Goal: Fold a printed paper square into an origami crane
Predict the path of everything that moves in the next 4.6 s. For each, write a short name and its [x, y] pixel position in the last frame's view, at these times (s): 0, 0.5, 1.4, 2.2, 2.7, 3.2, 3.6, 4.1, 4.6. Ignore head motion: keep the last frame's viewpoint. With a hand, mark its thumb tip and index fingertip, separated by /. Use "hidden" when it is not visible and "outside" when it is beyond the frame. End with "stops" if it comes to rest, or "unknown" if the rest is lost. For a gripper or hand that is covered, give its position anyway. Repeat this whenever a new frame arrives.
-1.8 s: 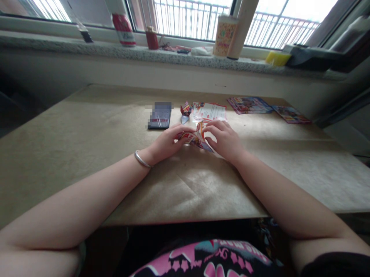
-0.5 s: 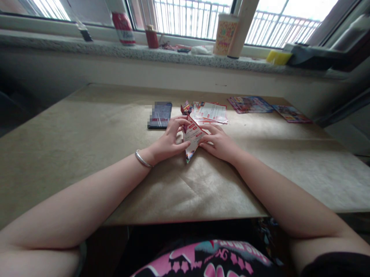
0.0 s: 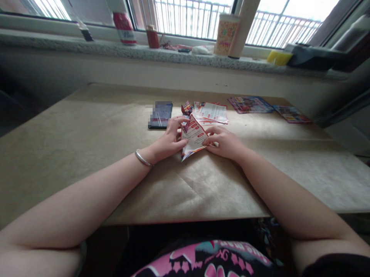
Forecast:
right hand: [206, 147]/[204, 147] [200, 144]/[197, 144] [211, 146]/[209, 147] [204, 145]/[204, 145] [204, 147]/[201, 146] [203, 145]/[202, 145] [204, 143]/[203, 142] [205, 141]/[202, 141] [204, 140]/[202, 140]

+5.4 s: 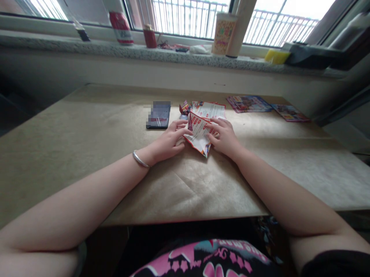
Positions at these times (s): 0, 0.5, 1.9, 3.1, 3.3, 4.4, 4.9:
partly folded printed paper square: [199, 134] [198, 130] [198, 129] [194, 129] [194, 131] [190, 126] [186, 126]
left hand: [184, 143]/[193, 138] [189, 142]/[190, 142] [188, 138]/[188, 135] [187, 138]/[177, 115] [190, 141]/[188, 125] [190, 135]/[191, 135] [188, 135]/[191, 136]
right hand: [208, 134]/[205, 127] [197, 149]/[197, 144] [205, 136]/[207, 132] [201, 137]/[199, 139] [202, 136]/[201, 138] [202, 130]/[206, 132] [201, 134]/[201, 133]

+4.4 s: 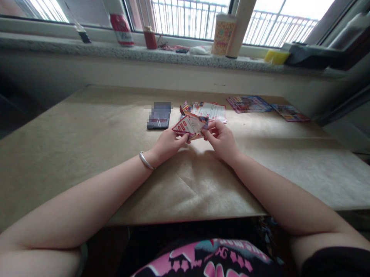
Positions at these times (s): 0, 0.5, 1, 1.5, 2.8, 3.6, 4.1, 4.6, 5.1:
partly folded printed paper square: [191, 126] [187, 127] [186, 127] [189, 130] [193, 136] [194, 136] [193, 136] [193, 133] [196, 130]
left hand: [190, 136]/[192, 136] [189, 135]/[191, 136] [188, 133]/[188, 121] [189, 135]/[185, 112] [194, 137]/[193, 137] [194, 137]/[193, 136] [192, 135]/[192, 134] stops
right hand: [202, 131]/[207, 132] [201, 134]/[201, 134] [198, 137]/[198, 134] [199, 136]/[200, 137] [198, 139]/[199, 138] [200, 137]/[201, 139] stops

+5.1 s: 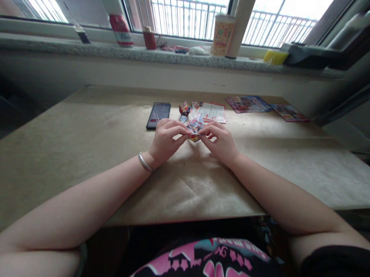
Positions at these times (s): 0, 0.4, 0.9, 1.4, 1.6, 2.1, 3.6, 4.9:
partly folded printed paper square: [195, 130] [196, 130] [195, 130] [196, 122] [192, 126] [195, 130] [195, 136] [188, 136]
left hand: [192, 135]/[189, 136] [192, 135]/[190, 134] [192, 135]/[190, 134] [186, 130]/[176, 112] [190, 134]/[183, 118] [194, 140]/[194, 133] [190, 134]/[192, 128] [180, 131]/[179, 127]
right hand: [200, 136]/[199, 137] [199, 137]/[200, 139] [200, 135]/[198, 136] [202, 130]/[209, 132] [198, 135]/[205, 136] [197, 141]/[197, 139] [203, 130]/[200, 130] [209, 139]/[195, 133]

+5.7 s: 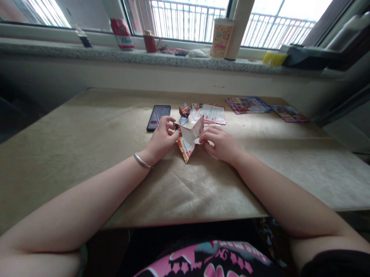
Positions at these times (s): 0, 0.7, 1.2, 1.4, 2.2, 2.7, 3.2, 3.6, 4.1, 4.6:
left hand: [179, 133]/[175, 123] [179, 132]/[176, 128] [178, 134]/[177, 129] [177, 135]/[178, 130] [182, 138]/[184, 134] [182, 141]/[184, 135] [182, 141]/[183, 137] [180, 133]/[182, 136] [180, 134]/[183, 127] [182, 135]/[184, 125]
right hand: [206, 143]/[199, 144] [195, 159]/[192, 152] [198, 148]/[197, 151] [203, 149]/[200, 150] [206, 151]/[201, 150] [207, 144]/[205, 145] [207, 146]/[204, 146] [206, 155]/[204, 153] [206, 148]/[198, 153] [207, 152]/[204, 156]

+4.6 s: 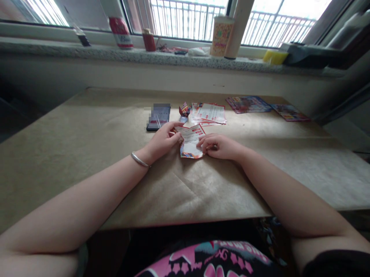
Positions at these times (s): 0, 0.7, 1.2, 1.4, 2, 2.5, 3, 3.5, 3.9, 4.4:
partly folded printed paper square: [191, 142] [191, 140] [192, 137] [194, 134] [193, 135] [193, 134] [193, 136] [191, 131] [192, 131] [192, 138]
left hand: [181, 134]/[183, 125] [188, 144]/[192, 130] [189, 144]/[192, 131] [190, 144]/[192, 132] [187, 138]/[188, 131] [187, 140]/[189, 131] [186, 140]/[189, 131] [182, 133]/[182, 127] [182, 133]/[182, 127] [185, 138]/[186, 128]
right hand: [207, 151]/[205, 155] [199, 145]/[200, 146] [201, 143]/[201, 144] [202, 140]/[204, 141] [205, 138]/[204, 138] [203, 138]/[204, 139] [210, 140]/[204, 143] [204, 144]/[201, 144] [207, 143]/[203, 143] [201, 143]/[202, 144]

